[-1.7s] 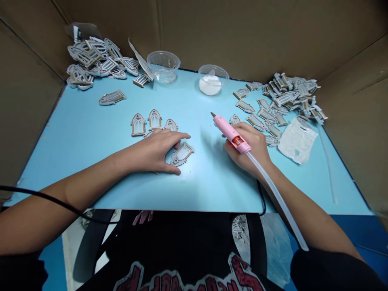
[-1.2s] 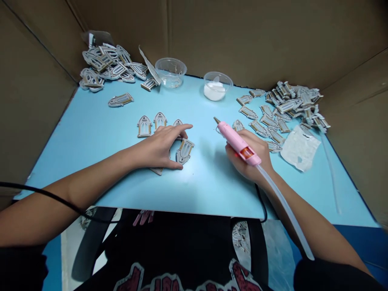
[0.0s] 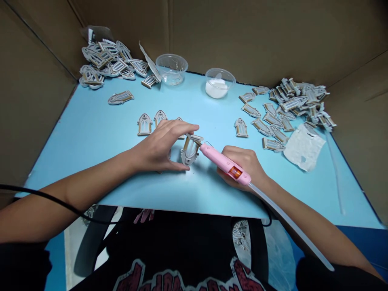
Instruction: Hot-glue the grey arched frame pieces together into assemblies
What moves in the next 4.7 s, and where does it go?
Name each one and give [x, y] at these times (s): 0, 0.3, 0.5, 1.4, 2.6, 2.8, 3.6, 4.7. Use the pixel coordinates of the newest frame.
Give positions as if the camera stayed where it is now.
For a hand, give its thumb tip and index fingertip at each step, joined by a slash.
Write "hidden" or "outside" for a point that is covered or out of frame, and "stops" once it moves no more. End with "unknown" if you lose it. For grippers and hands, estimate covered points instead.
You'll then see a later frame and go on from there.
pink hot glue gun: [225, 164] [226, 164] [225, 164] [227, 162] [217, 163] [221, 148] [230, 140] [238, 140]
grey arched frame piece: [191, 150] [191, 148] [191, 148] [190, 146] [189, 148] [190, 147] [213, 147] [245, 121]
grey arched frame piece: [180, 127] [180, 127] [180, 127] [180, 127] [180, 127] [180, 127] [180, 127] [196, 155]
left hand: [190, 169]/[200, 130] [189, 168]/[199, 129] [189, 169]/[199, 129] [190, 167]/[195, 127] [189, 163]/[197, 135] [189, 164]/[197, 134] [186, 175]/[192, 168] [186, 167]/[191, 157]
right hand: [218, 164]/[228, 172] [218, 164]/[229, 172] [218, 164]/[229, 172] [218, 163]/[222, 168] [219, 161]/[218, 165] [223, 155]/[224, 156] [229, 149]/[231, 150] [230, 148]/[231, 149]

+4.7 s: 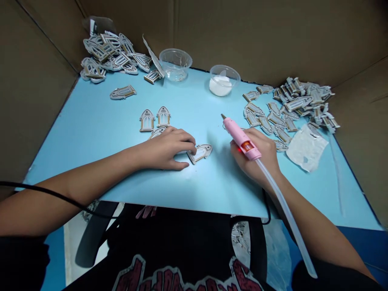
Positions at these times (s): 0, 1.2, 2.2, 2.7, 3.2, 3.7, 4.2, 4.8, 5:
pink hot glue gun: [241, 139] [225, 163] [226, 165] [227, 164] [228, 164] [228, 165] [230, 163] stops
grey arched frame piece: [200, 153] [193, 143] [193, 148] [194, 147] [195, 148] [196, 149] [196, 146] stops
left hand: [187, 165]/[193, 155] [190, 158]/[198, 114] [190, 160]/[205, 128] [191, 161]/[205, 130] [192, 161]/[204, 130] [192, 162]/[204, 130] [193, 162]/[204, 127] [192, 159]/[202, 125] [193, 160]/[202, 123]
right hand: [233, 147]/[234, 148] [221, 163]/[226, 170] [221, 163]/[231, 171] [219, 166]/[228, 172] [220, 165]/[231, 172] [221, 166]/[233, 172] [221, 166]/[234, 171] [219, 165]/[228, 169] [220, 165]/[228, 169]

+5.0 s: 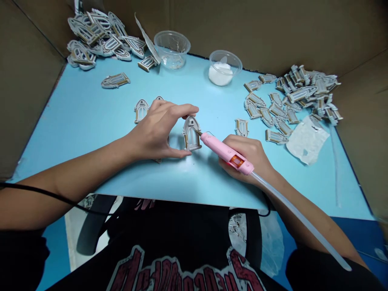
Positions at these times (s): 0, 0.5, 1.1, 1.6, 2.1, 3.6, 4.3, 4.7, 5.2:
pink hot glue gun: [227, 154] [225, 155] [245, 128] [242, 131] [242, 130] [227, 154] stops
grey arched frame piece: [192, 134] [192, 136] [188, 150] [186, 150] [187, 146] [193, 139] [193, 138] stops
left hand: [191, 152]/[200, 113] [190, 151]/[199, 114] [186, 163]/[195, 132] [179, 157]/[196, 132] [182, 163]/[195, 127] [188, 156]/[202, 118] [191, 157]/[200, 119] stops
right hand: [218, 157]/[227, 162] [218, 157]/[228, 162] [234, 137]/[246, 144] [233, 138]/[244, 144] [232, 139]/[243, 144] [218, 157]/[231, 161] stops

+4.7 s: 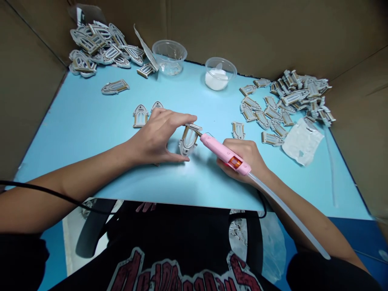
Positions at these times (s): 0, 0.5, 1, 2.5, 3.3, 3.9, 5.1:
pink hot glue gun: [226, 154] [226, 153] [227, 153] [229, 133] [231, 133] [232, 132] [230, 138]
grey arched frame piece: [190, 139] [190, 138] [190, 137] [188, 149] hidden hidden [251, 125]
grey arched frame piece: hidden hidden hidden hidden [174, 148] [181, 144] [186, 142]
left hand: [190, 159]/[197, 119] [191, 160]/[197, 120] [191, 159]/[196, 120] [181, 163]/[186, 140] [171, 162]/[179, 137] [179, 160]/[183, 137] [183, 155]/[189, 119]
right hand: [219, 157]/[230, 163] [218, 157]/[229, 162] [219, 156]/[230, 163] [228, 143]/[232, 144] [228, 141]/[232, 143] [228, 141]/[232, 143] [223, 145]/[226, 148]

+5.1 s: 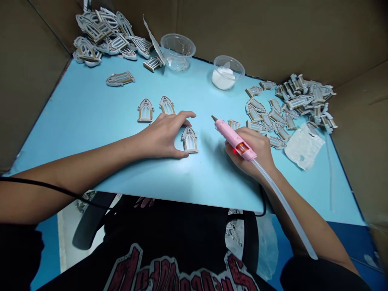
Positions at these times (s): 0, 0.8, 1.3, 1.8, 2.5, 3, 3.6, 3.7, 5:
pink hot glue gun: [235, 140] [226, 159] [228, 158] [228, 157] [228, 156] [228, 155] [226, 158] [227, 156] [240, 136]
grey arched frame piece: [190, 141] [196, 139] [197, 138] [197, 137] [197, 136] [196, 133] [197, 137] [196, 133] [190, 151]
left hand: [187, 154]/[195, 118] [190, 154]/[204, 114] [192, 156]/[203, 115] [193, 155]/[203, 116] [194, 153]/[201, 118] [194, 152]/[200, 117] [194, 153]/[202, 119] [194, 153]/[200, 116] [184, 157]/[195, 133]
right hand: [227, 146]/[230, 149] [221, 158]/[231, 164] [223, 158]/[234, 165] [222, 157]/[231, 164] [223, 158]/[233, 164] [222, 157]/[229, 162] [221, 156]/[227, 163] [222, 156]/[228, 162] [233, 143]/[244, 149]

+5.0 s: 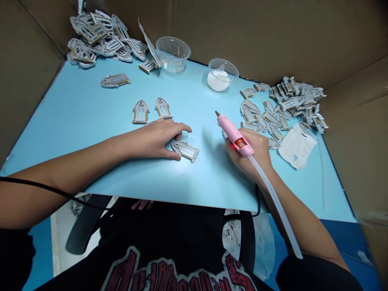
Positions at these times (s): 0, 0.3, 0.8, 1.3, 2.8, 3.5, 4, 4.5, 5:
pink hot glue gun: [235, 136] [234, 136] [234, 137] [229, 147] [229, 151] stops
grey arched frame piece: [186, 150] [184, 151] [185, 146] [190, 126] stops
left hand: [180, 157]/[191, 133] [180, 158]/[194, 134] [178, 154]/[193, 128] [185, 140]/[191, 113] [189, 140]/[192, 122] stops
right hand: [228, 142]/[239, 148] [228, 144]/[237, 148] [227, 144]/[236, 149] [220, 150]/[232, 157] [222, 153]/[233, 160] stops

